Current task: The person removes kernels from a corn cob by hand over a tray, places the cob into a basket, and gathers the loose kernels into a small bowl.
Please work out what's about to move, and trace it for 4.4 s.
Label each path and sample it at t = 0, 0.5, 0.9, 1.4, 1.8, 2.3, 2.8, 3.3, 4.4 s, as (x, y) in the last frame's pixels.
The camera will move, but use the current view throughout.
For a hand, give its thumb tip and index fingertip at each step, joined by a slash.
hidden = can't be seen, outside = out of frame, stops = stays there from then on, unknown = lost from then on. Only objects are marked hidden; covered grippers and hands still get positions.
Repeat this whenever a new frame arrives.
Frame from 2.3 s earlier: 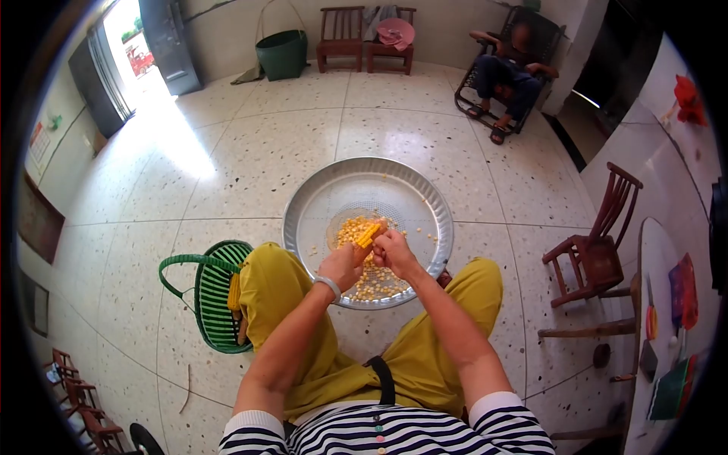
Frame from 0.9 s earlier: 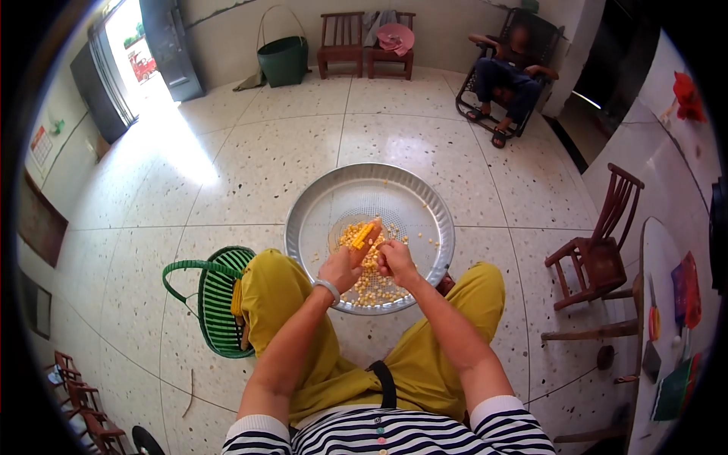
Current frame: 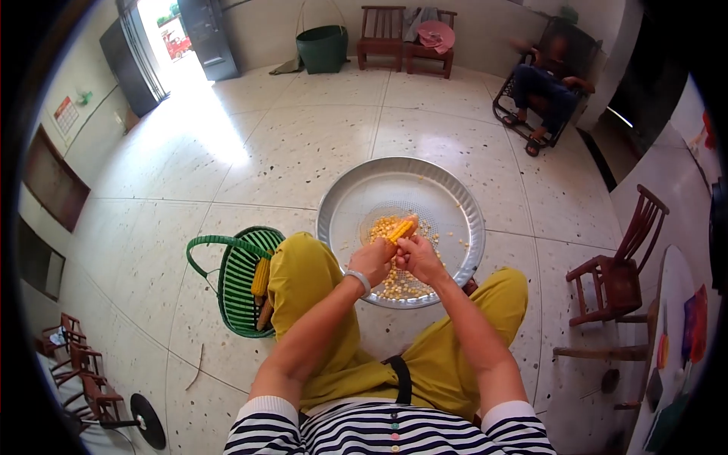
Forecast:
right hand: (402, 238)/(401, 242) (402, 238)/(405, 242) (413, 230)/(417, 236) (403, 235)/(404, 241) (411, 233)/(411, 238) (423, 221)/(419, 232) (420, 228)/(416, 229) (424, 220)/(418, 232) (414, 225)/(413, 237)

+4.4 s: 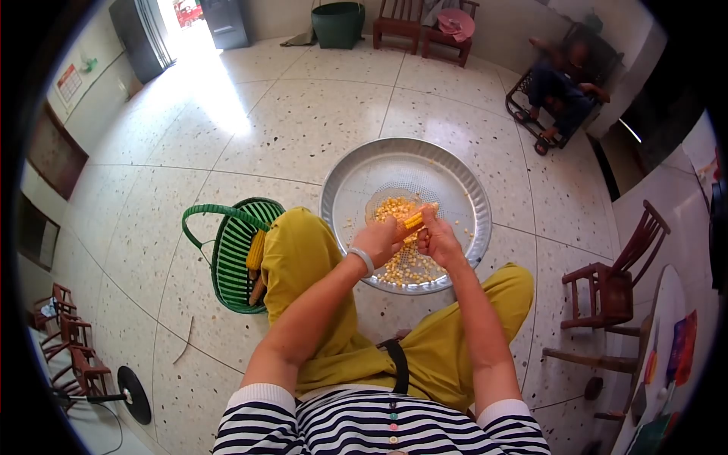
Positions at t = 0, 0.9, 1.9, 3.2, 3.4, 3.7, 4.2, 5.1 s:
right hand: (426, 210)/(423, 222) (418, 225)/(421, 227) (422, 217)/(423, 227) (422, 225)/(427, 226) (417, 226)/(419, 227) (418, 231)/(419, 233) (414, 221)/(417, 230) (416, 228)/(425, 230)

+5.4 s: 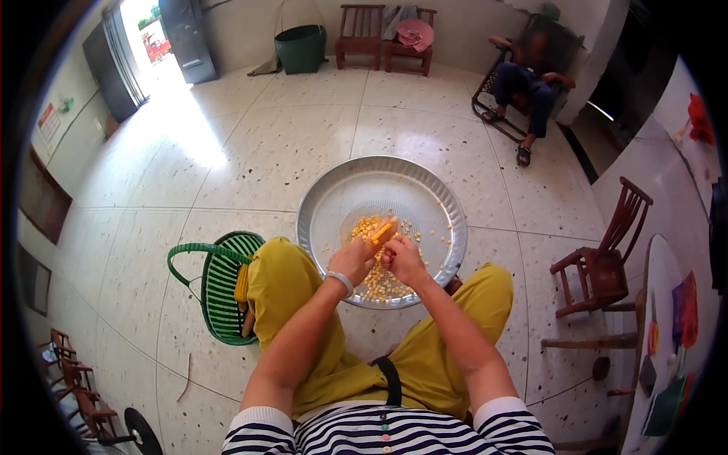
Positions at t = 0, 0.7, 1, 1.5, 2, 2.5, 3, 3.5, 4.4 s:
right hand: (387, 242)/(391, 241) (380, 240)/(384, 244) (381, 241)/(385, 244) (385, 242)/(388, 245) (398, 230)/(401, 238) (400, 229)/(405, 235) (402, 227)/(403, 234) (398, 230)/(403, 234) (392, 234)/(399, 241)

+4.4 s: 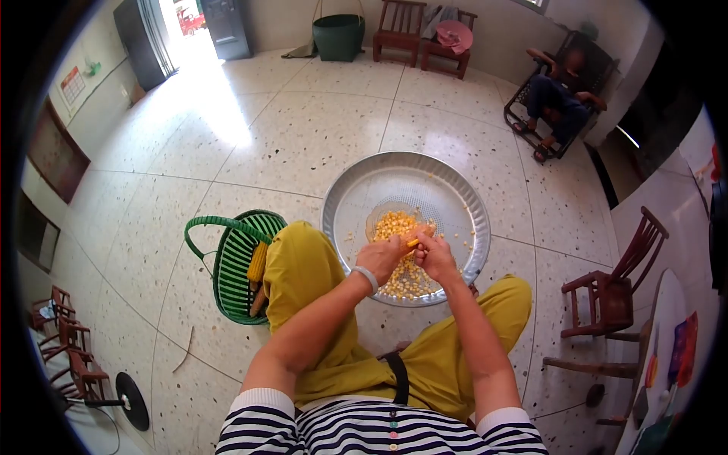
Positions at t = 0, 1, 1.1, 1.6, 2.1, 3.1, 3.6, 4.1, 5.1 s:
corn cob: (412, 240) (413, 233) (412, 234) (413, 234) (411, 233) (402, 217) (421, 243) (396, 209) (266, 235)
left hand: (400, 255)/(390, 247) (404, 256)/(393, 247) (403, 258)/(391, 246) (395, 246)/(391, 243) (395, 250)/(388, 243) (410, 243)/(401, 238) (419, 279)/(418, 256) (376, 243)/(384, 236) (279, 298)/(273, 281)
right hand: (420, 232)/(426, 240) (422, 230)/(426, 237) (423, 231)/(427, 239) (416, 230)/(418, 241) (412, 235)/(414, 240) (424, 236)/(421, 239) (415, 246)/(412, 246) (419, 241)/(409, 234) (449, 259)/(447, 254)

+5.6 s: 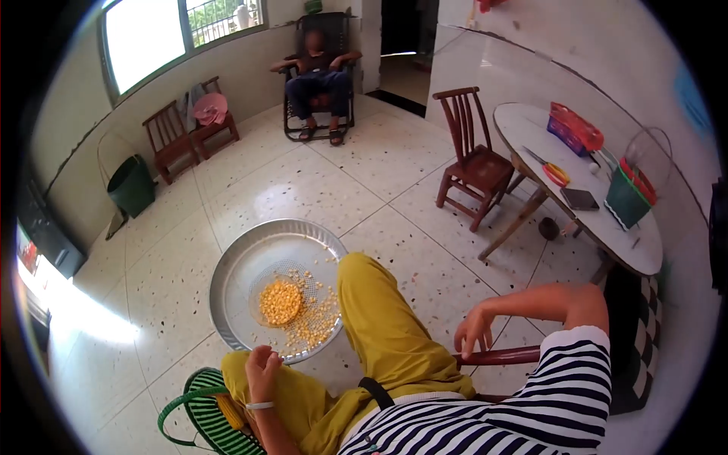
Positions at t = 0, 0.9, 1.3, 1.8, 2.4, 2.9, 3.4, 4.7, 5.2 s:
large round metal tray: (280, 291) (280, 291) (280, 291) (280, 291) (280, 291) (285, 286) (276, 262) (278, 297) (278, 297)
small clear bowl: (278, 300) (278, 300) (278, 300) (275, 295) (244, 298) (210, 305) (223, 296) (261, 301) (253, 297)
left hand: (274, 355)/(271, 349) (293, 374)/(286, 368) (278, 324)/(276, 335) (273, 320)/(276, 317) (243, 327)/(245, 323) (217, 336)/(219, 332) (224, 330)/(228, 326) (268, 328)/(263, 330) (289, 358)/(272, 342)
right hand: (465, 357)/(460, 353) (473, 368)/(473, 362) (474, 367)/(469, 362) (470, 368)/(464, 362) (343, 315)/(350, 319) (334, 328)/(334, 322) (326, 309)/(328, 307) (328, 333)/(332, 338) (338, 286)/(326, 279)

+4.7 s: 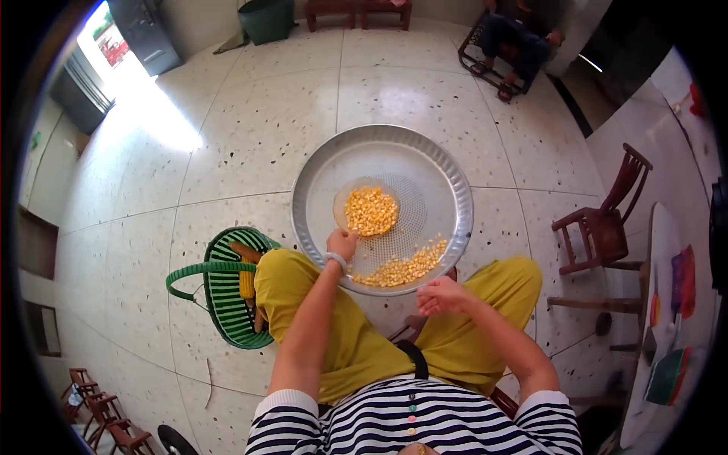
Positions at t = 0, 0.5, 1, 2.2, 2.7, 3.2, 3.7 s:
left hand: (354, 237)/(346, 233) (357, 282)/(350, 254) (383, 284)/(373, 261) (367, 249)/(367, 246) (384, 254)/(380, 241) (380, 263)/(388, 246) (380, 272)/(379, 259)
right hand: (419, 292)/(418, 297) (449, 245)/(442, 228) (419, 274)/(418, 256) (403, 231)/(399, 227) (383, 255)/(378, 246) (395, 255)/(388, 242) (406, 260)/(403, 254)

